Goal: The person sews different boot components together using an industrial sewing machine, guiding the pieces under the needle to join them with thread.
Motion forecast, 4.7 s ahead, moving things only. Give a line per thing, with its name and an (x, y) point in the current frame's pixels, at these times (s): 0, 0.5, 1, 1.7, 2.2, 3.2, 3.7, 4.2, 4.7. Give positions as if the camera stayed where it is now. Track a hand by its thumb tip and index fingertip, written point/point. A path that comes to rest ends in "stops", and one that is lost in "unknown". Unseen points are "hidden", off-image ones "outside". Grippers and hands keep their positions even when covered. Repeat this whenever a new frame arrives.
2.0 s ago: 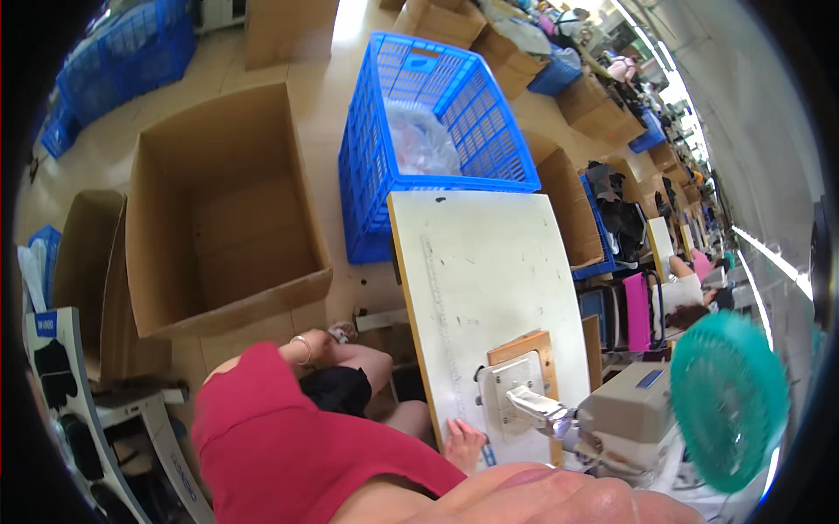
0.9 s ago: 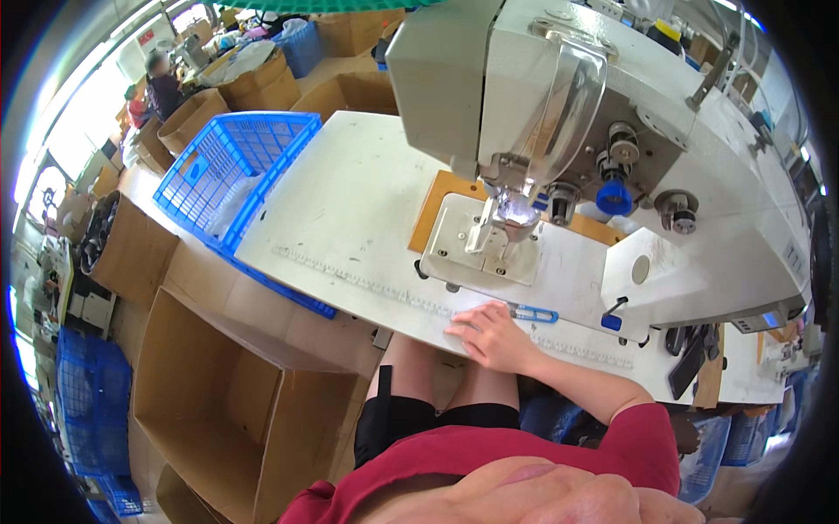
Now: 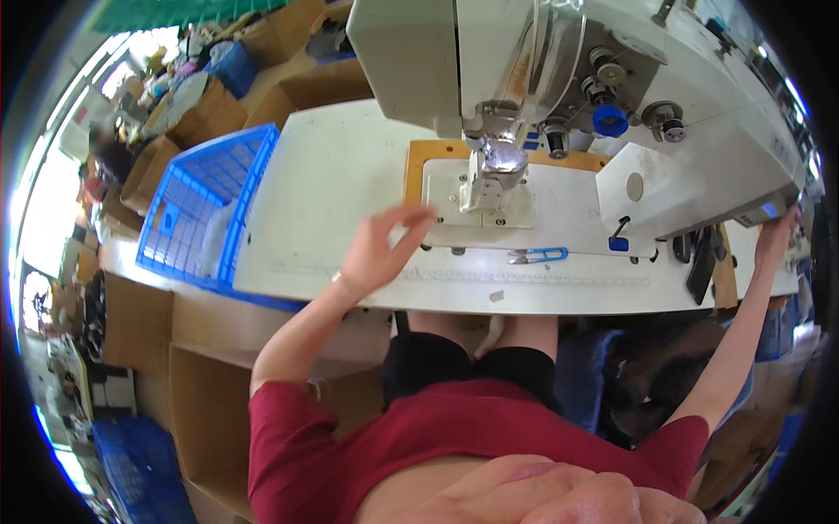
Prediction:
blue-handled thread snips: (539, 255) (539, 255) (538, 255) (666, 171) (645, 106) (638, 103) hidden (802, 172) (685, 134)
left hand: (425, 231)/(426, 220) (477, 144)/(467, 131) (477, 143)/(469, 133) (489, 199)/(489, 195) (496, 192)/(499, 190) (413, 322)/(407, 322) (423, 315)/(417, 315) (419, 290)/(414, 289) (465, 184)/(462, 175)
right hand: (785, 207)/(786, 198) (793, 210)/(796, 209) (551, 269)/(552, 251) (652, 182)/(667, 151) (655, 124)/(662, 104) (650, 125)/(653, 98) unknown

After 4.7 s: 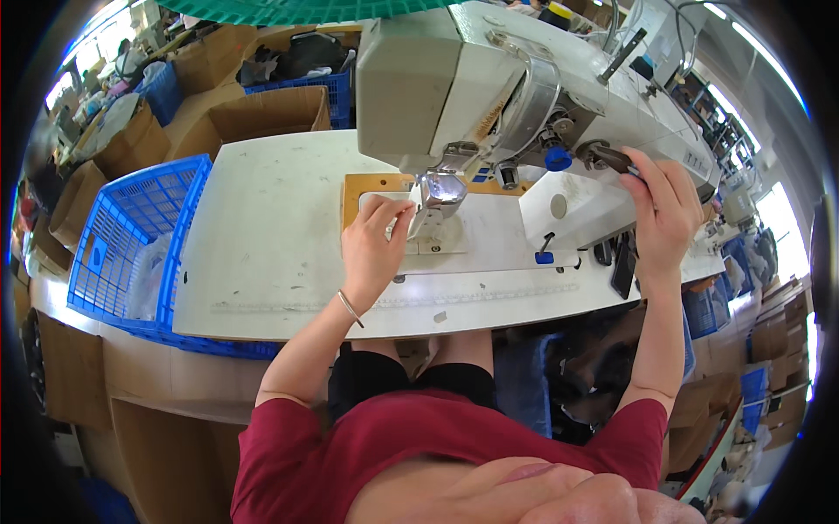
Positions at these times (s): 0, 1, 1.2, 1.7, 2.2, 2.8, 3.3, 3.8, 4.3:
blue-handled thread snips: (616, 160) (596, 144) (587, 136) (587, 134) (597, 136) (583, 131) stops
left hand: (412, 213)/(409, 204) (434, 200)/(420, 195) (431, 201)/(421, 199) (445, 199)/(434, 194) (451, 215)/(448, 210) (434, 210)/(426, 213) (370, 383)/(360, 392) (321, 401)/(316, 399) (437, 195)/(423, 191)
right hand: (615, 177)/(626, 152) (606, 160)/(609, 138) (600, 149)/(605, 128) (598, 144)/(599, 123) (610, 147)/(612, 127) (596, 141)/(598, 122) (598, 143)/(598, 122) (601, 142)/(598, 120) (595, 139)/(594, 118)

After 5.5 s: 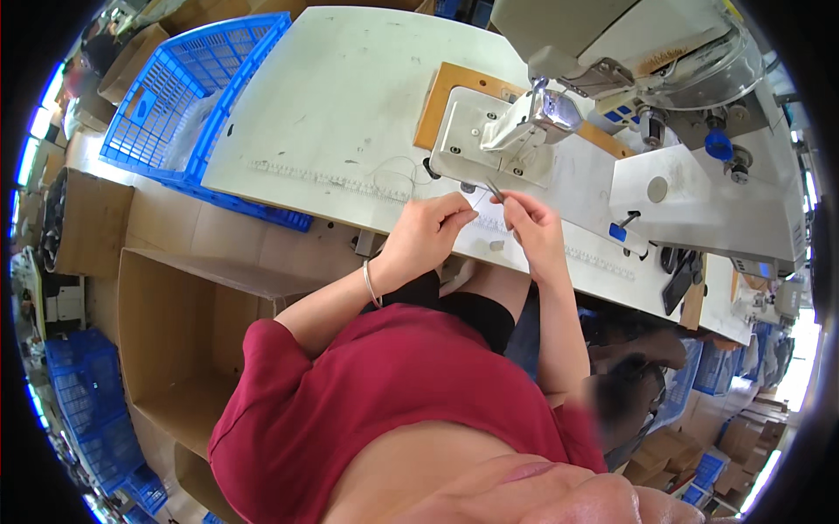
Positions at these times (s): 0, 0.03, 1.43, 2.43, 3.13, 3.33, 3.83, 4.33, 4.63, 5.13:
blue-handled thread snips: (496, 193) (494, 191) (595, 189) (616, 190) (570, 160) (588, 156) (590, 143) (610, 158) (606, 159) (598, 147)
thin dark sewing thread: (396, 177) (395, 175) hidden (575, 157) (568, 131) (561, 101) (558, 97) (558, 97) (558, 98) (567, 104)
left hand: (469, 214)/(464, 216) (468, 214)/(463, 216) (339, 307)/(338, 305) (551, 153)/(561, 146) (552, 137)/(559, 128) (550, 122)/(554, 106) stops
right hand: (506, 200)/(494, 198) (506, 200)/(493, 196) (574, 162)/(577, 165) (589, 169)/(580, 173) (584, 150)/(561, 152) (596, 147)/(577, 146) (585, 137)/(583, 129) (588, 132)/(597, 129) (589, 135)/(593, 126) (577, 121)/(586, 119)

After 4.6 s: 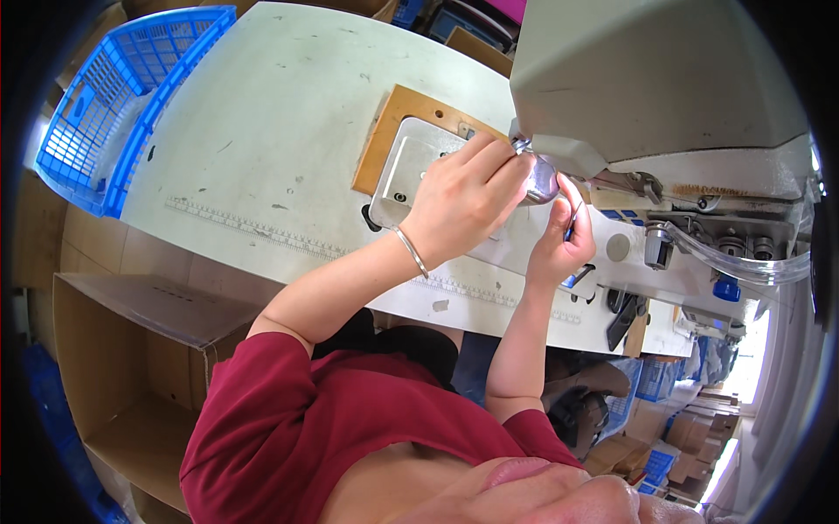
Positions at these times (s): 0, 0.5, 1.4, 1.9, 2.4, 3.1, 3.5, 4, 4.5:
blue-handled thread snips: (573, 223) (565, 207) (541, 274) hidden hidden hidden (608, 327) (537, 309) (546, 257)
thin dark sewing thread: (534, 156) (540, 158) (518, 234) hidden hidden hidden hidden hidden (519, 207)
left hand: (514, 175)/(522, 166) (517, 180)/(526, 161) (498, 222)/(527, 206) (496, 228)/(516, 227) (494, 206)/(508, 204) (498, 168)/(488, 135) (512, 140)/(509, 118) (549, 171)/(540, 145) (498, 204)/(506, 202)
right hand: (558, 196)/(562, 181) (545, 176)/(555, 173) (527, 247)/(531, 244) (741, 330)/(744, 323) (725, 318)/(713, 320) (740, 318)/(737, 312) (602, 298)/(601, 293) (519, 283)/(511, 282) (524, 230)/(525, 217)

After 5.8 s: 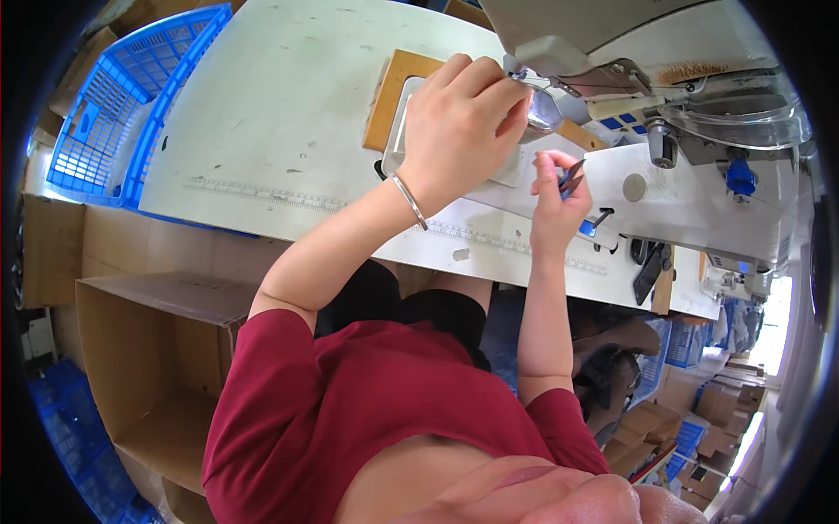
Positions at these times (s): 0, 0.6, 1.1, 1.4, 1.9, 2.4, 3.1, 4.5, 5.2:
blue-handled thread snips: (569, 181) (560, 187) (551, 165) (554, 165) (557, 165) (575, 136) (572, 140) (569, 187) hidden
thin dark sewing thread: (531, 92) (530, 92) (546, 127) (539, 118) (534, 84) (543, 87) (536, 99) (530, 141) hidden
left hand: (515, 99)/(522, 94) (508, 102)/(522, 96) (522, 135)/(535, 125) (519, 123)/(529, 118) (516, 91)/(526, 88) (524, 95)/(531, 81) (521, 108)/(526, 101) (509, 145)/(516, 88) (509, 145)/(525, 137)
right hand: (545, 155)/(543, 157) (532, 164)/(533, 164) (571, 150)/(524, 140) (573, 150)/(539, 149) (573, 158)/(538, 150) (546, 104)/(559, 109) (541, 112)/(546, 110) (565, 164)/(560, 161) (783, 256)/(776, 261)

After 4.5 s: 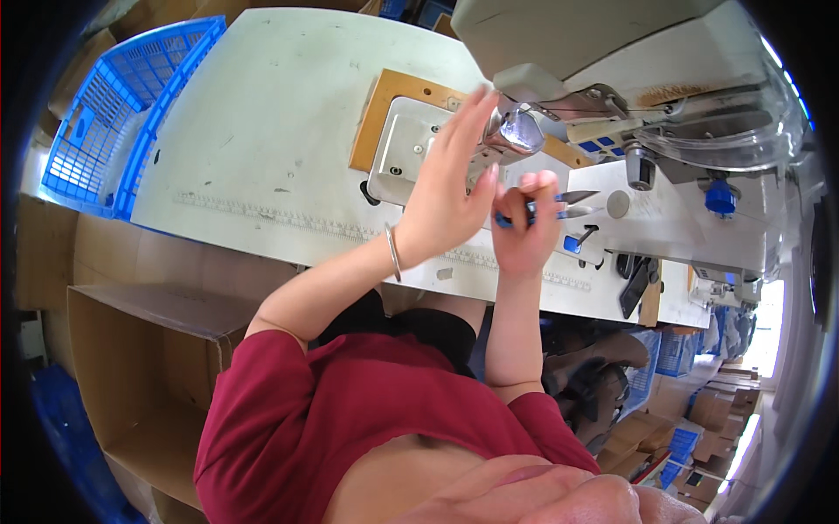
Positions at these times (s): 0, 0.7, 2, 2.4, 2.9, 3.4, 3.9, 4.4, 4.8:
blue-handled thread snips: (551, 208) hidden (546, 201) (544, 180) (540, 151) (538, 173) stops
left hand: (492, 168)/(499, 112) (492, 167)/(508, 160) (454, 187)/(469, 173) (427, 303)/(450, 297) (407, 277)/(430, 271) stops
right hand: (547, 186)/(542, 183) (772, 264)/(765, 269) (553, 211)/(554, 198) (552, 170)/(552, 166) (555, 178)/(555, 172) stops

